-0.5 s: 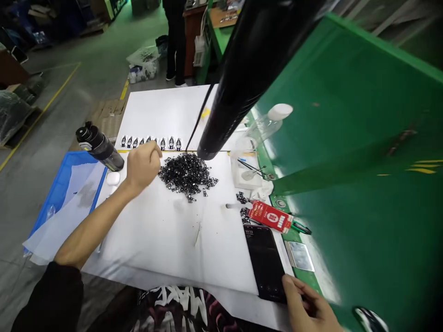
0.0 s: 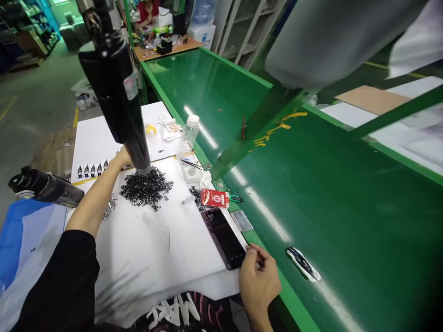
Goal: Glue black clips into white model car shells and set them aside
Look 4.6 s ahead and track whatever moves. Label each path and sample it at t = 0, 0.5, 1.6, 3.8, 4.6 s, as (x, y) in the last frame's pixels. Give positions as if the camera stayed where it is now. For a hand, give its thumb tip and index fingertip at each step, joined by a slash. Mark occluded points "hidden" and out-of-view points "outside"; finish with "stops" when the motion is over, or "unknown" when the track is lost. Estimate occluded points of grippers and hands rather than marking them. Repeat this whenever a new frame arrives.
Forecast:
white and black model car shell: (130, 160) (127, 155) (113, 261) (150, 253) (155, 261)
right hand: (247, 245)/(248, 244) (237, 243)/(236, 238) (236, 251)/(243, 242) (138, 252)/(128, 240) (151, 244)/(153, 247)

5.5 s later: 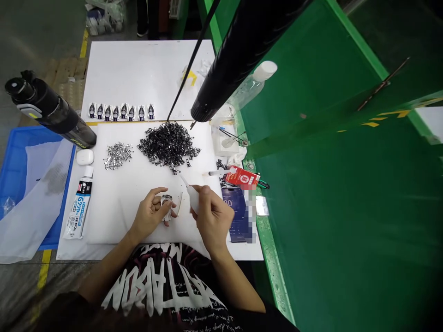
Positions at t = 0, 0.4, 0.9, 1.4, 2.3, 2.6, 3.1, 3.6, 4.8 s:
small white glue bottle: (193, 196) (199, 234) (196, 227) (196, 227) (206, 217) (186, 186) (179, 183) stops
thin wooden toothpick: (180, 203) (180, 203) (180, 203) (180, 203) (180, 203) (180, 203) (180, 203) (180, 203) (180, 193)
left hand: (174, 201)/(169, 190) (181, 211)/(168, 190) (181, 208)/(169, 190) (179, 208)/(169, 190) (179, 206)/(168, 189) (174, 198)/(167, 192) stops
right hand: (201, 187)/(187, 190) (188, 222)/(197, 240) (186, 216)/(185, 228) (186, 214)/(186, 226) (200, 207)/(199, 214) (178, 180)/(177, 174) (267, 135)/(263, 127) (243, 131)/(238, 126) (188, 195)/(190, 187)

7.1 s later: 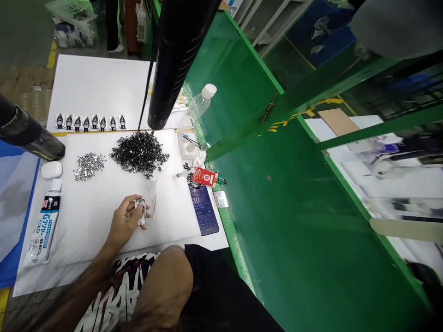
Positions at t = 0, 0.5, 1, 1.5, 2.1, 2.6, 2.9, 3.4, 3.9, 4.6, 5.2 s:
clear plastic syringe: (185, 173) (185, 173) (185, 173) (198, 170) (181, 200) (177, 200) (177, 200) (176, 202) (171, 208) (180, 200) (176, 199)
left hand: (145, 204)/(143, 200) (144, 204)/(142, 200) (146, 204)/(144, 200) (142, 206)/(151, 198) (146, 206)/(152, 199) (147, 206)/(151, 199) (147, 206)/(151, 199) (147, 206)/(151, 198) (146, 204)/(151, 197) (143, 206)/(150, 193) (145, 207)/(150, 193)

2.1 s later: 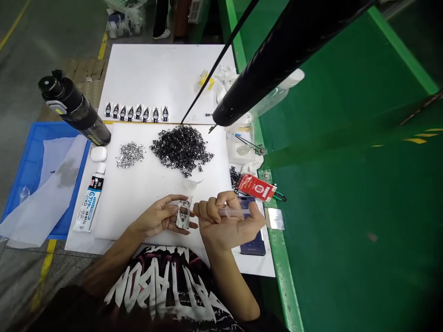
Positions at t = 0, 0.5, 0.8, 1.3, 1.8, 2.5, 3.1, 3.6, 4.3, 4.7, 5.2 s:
clear plastic syringe: (232, 212) (225, 211) (224, 210) (223, 212) (219, 219) (231, 212) (224, 208) (225, 208) (234, 184) (244, 185) (244, 185)
small black clip: hidden hidden hidden hidden hidden hidden hidden hidden hidden (195, 163) (207, 187)
left hand: (182, 207)/(188, 200) (183, 207)/(187, 199) (183, 207)/(187, 199) (183, 207)/(187, 199) (183, 205)/(187, 198) (180, 206)/(187, 194) (181, 208)/(186, 193) (182, 207)/(187, 194) (182, 206)/(187, 194) (183, 207)/(187, 194) (183, 204)/(185, 189)
right hand: (258, 199)/(221, 208) (242, 199)/(212, 210) (240, 197)/(211, 211) (243, 200)/(212, 214) (256, 216)/(212, 224) (256, 199)/(223, 216) (242, 195)/(215, 213) (239, 194)/(213, 212) (222, 180)/(221, 175) (197, 167)/(195, 166) (210, 188)/(207, 184)

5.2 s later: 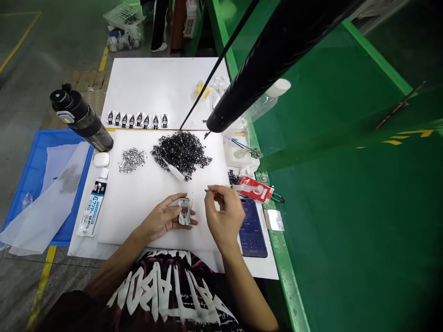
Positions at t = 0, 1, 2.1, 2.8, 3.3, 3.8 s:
white and black model car shell: (184, 211) (182, 209) (182, 208) (188, 223) (185, 230) (173, 237)
small black clip: (207, 190) (183, 212) hidden hidden hidden hidden
left hand: (184, 207)/(186, 193) (183, 209)/(184, 197) (176, 202)/(175, 199) (177, 224)/(178, 215) (170, 232)/(175, 232) (163, 242)/(164, 238)
right hand: (210, 191)/(207, 187) (187, 219)/(178, 212) (182, 223)/(179, 208) (185, 223)/(188, 218) (185, 228)/(176, 217) (178, 233)/(172, 217)

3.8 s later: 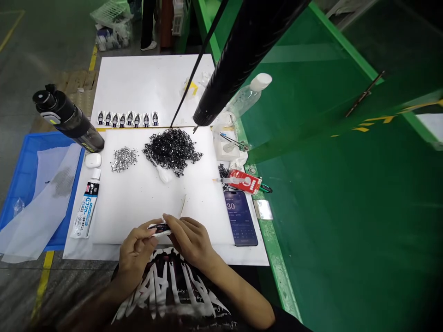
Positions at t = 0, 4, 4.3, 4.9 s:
white and black model car shell: (161, 230) (345, 299) stops
white and black model car shell: (155, 119) hidden (142, 94) (105, 232)
right hand: (171, 228)/(163, 212) (198, 225)/(194, 213) (199, 228)/(188, 218) (122, 172)/(119, 170)

